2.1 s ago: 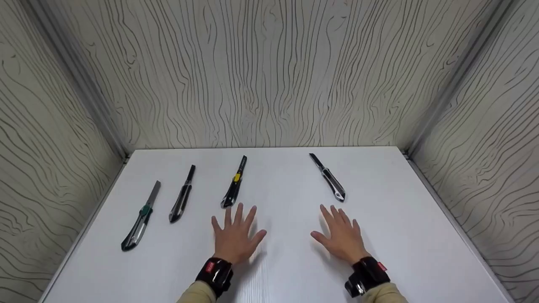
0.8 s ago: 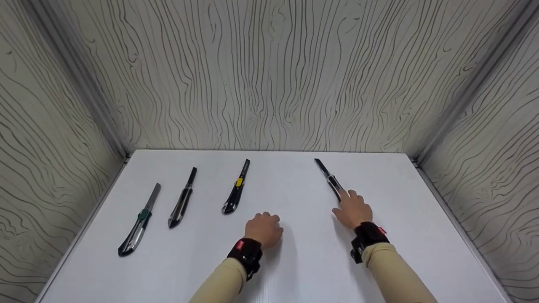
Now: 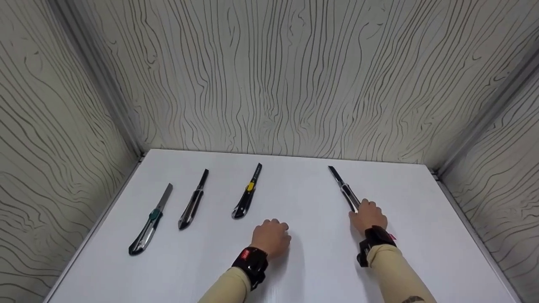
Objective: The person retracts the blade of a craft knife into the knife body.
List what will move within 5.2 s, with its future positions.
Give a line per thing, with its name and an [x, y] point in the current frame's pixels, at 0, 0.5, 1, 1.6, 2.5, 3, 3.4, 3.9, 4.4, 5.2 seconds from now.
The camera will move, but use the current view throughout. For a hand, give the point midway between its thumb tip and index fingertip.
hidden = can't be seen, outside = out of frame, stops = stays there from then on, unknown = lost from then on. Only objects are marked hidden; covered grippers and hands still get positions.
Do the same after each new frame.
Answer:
silver and black craft knife: [350, 197] [350, 197] [350, 198] [351, 201] [326, 211] [308, 218] [305, 222] [300, 225] [309, 234] [308, 235]
left hand: [293, 240] [290, 243] [289, 243] [288, 243] [301, 239] [312, 236] [314, 241] [309, 242] [313, 250] [313, 262]
right hand: [363, 218] [362, 219] [362, 220] [362, 225] [338, 236] [320, 242] [316, 248] [313, 243] [315, 226] [313, 222]

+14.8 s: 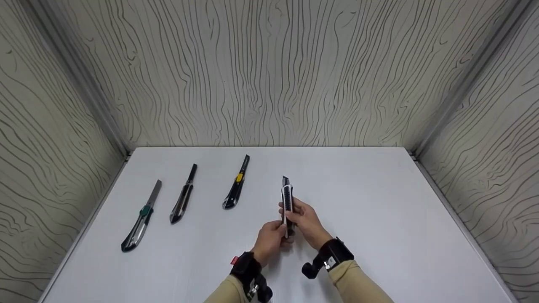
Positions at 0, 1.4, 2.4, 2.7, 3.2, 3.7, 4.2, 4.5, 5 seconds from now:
silver and black craft knife: [287, 210] [286, 210] [297, 211] [302, 212] [313, 212] [329, 214] [340, 214] stops
left hand: [295, 233] [295, 233] [304, 235] [310, 239] [321, 239] [312, 240] [307, 239] [305, 239] [300, 237]
right hand: [294, 210] [293, 213] [304, 215] [310, 217] [321, 218] [336, 220] [348, 220] stops

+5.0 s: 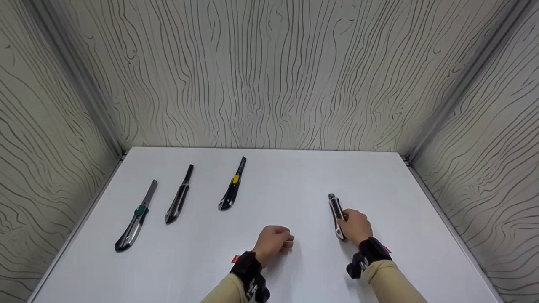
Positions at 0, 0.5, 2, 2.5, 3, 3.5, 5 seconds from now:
black craft knife with yellow slider: [232, 188] [232, 188] [233, 186] [234, 187] [234, 187] [241, 184] [290, 208]
left hand: [295, 239] [289, 234] [230, 214] [235, 212] [236, 211] [244, 210] [289, 237]
right hand: [347, 224] [348, 219] [280, 219] [281, 219] [281, 221] [283, 220] [297, 210]

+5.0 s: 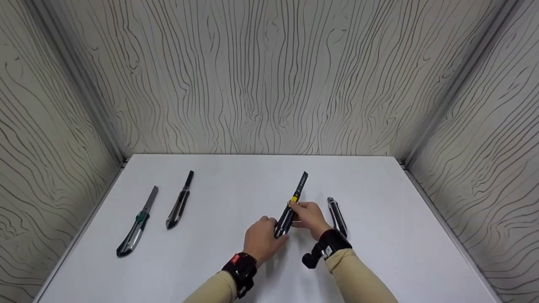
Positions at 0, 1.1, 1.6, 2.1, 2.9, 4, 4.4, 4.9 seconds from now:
left hand: [288, 240] [293, 250] [294, 254] [294, 253] [294, 254] [292, 253] stops

